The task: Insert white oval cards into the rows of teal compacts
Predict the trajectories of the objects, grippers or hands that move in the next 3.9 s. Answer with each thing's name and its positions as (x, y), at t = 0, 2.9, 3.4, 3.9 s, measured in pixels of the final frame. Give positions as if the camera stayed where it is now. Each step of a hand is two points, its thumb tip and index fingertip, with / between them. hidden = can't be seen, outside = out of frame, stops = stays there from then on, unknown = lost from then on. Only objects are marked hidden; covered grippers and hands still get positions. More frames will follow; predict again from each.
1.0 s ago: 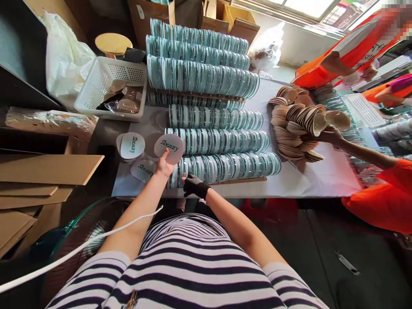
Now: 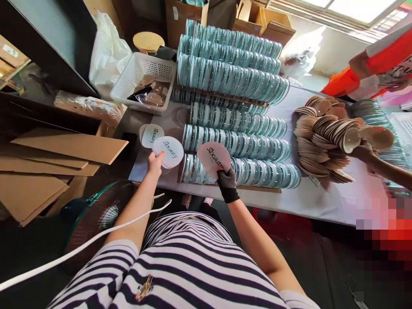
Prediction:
stack of white oval cards: (168, 151) (152, 137) stops
row of teal compacts: (241, 173) (247, 176) (250, 179) (295, 204)
left hand: (165, 152)/(162, 152) (187, 162)/(185, 157) unknown
right hand: (218, 168)/(214, 163) (234, 176)/(233, 173) (293, 177)/(291, 177) (352, 212)/(351, 213)

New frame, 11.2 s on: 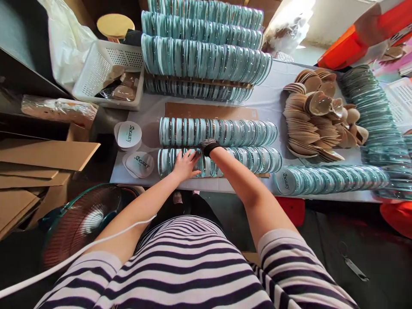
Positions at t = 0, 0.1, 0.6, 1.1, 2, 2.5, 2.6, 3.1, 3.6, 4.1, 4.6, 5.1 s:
left hand: (200, 170)/(201, 155) (200, 170)/(201, 154) (198, 170)/(199, 155) (214, 170)/(215, 154) (215, 169)/(213, 154) (213, 170)/(212, 154) (216, 169)/(214, 153) (225, 170)/(223, 155) (225, 171)/(224, 155) (237, 169)/(237, 154) (238, 169)/(237, 154) (248, 167)/(247, 152)
right hand: (199, 148)/(202, 147) (200, 150)/(202, 151) (204, 183)/(203, 182) (217, 153)/(218, 149) (219, 169)/(218, 168) (219, 178)/(218, 178) (228, 167)/(227, 167) (224, 151)/(223, 150) (227, 181)/(223, 181) (239, 152)/(239, 151) (239, 177)/(237, 177) (254, 155)/(253, 154)

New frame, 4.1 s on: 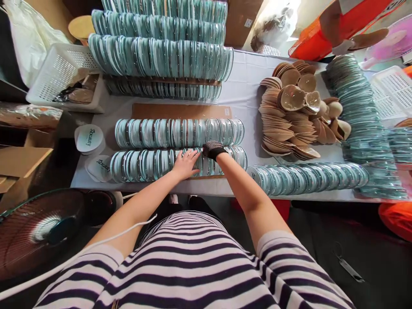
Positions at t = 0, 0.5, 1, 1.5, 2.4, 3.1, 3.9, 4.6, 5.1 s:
left hand: (199, 168)/(200, 153) (200, 169)/(200, 153) (210, 166)/(211, 150) (212, 166)/(211, 150) (221, 166)/(221, 149) (221, 166)/(220, 150) (229, 168)/(234, 152) (228, 169)/(234, 154) (160, 154)/(151, 141)
right hand: (203, 151)/(205, 150) (205, 177)/(205, 177) (218, 153)/(219, 152) (216, 166)/(216, 166) (225, 151)/(225, 149) (225, 160)/(224, 159) (238, 151)/(238, 150) (234, 179)/(232, 178) (247, 164)/(254, 159)

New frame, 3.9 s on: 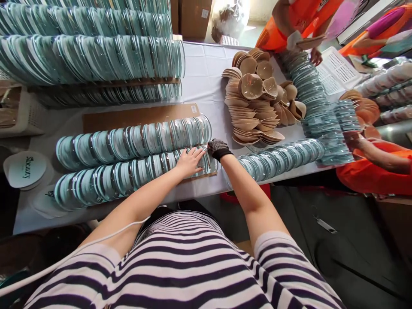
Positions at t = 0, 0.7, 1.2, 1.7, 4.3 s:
thin stack of white oval cards: (45, 201) (45, 201) (45, 201) (65, 194) (43, 159)
left hand: (203, 168)/(205, 151) (202, 169)/(205, 152) (119, 171)/(104, 159) (48, 203)/(33, 204) (28, 176)/(19, 167)
right hand: (208, 148)/(209, 147) (211, 177)/(210, 176) (219, 160)/(226, 154) (172, 161)/(171, 151) (41, 154)/(48, 155)

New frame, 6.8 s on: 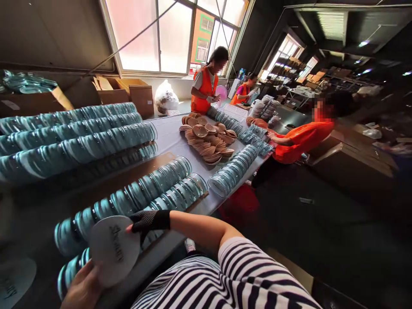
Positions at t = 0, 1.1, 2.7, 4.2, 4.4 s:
thin stack of white oval cards: (115, 249) (190, 205) (179, 186) (188, 170) (188, 171)
white oval card: hidden hidden (203, 171) (216, 185) hidden
left hand: (107, 254)/(107, 244) (188, 205)/(189, 202) (180, 188)/(177, 188) (189, 172)/(186, 169) (190, 173)/(187, 171)
right hand: (123, 241)/(130, 235) (198, 196)/(191, 197) (206, 177)/(204, 177) (201, 188)/(200, 191) (205, 168)/(202, 167)

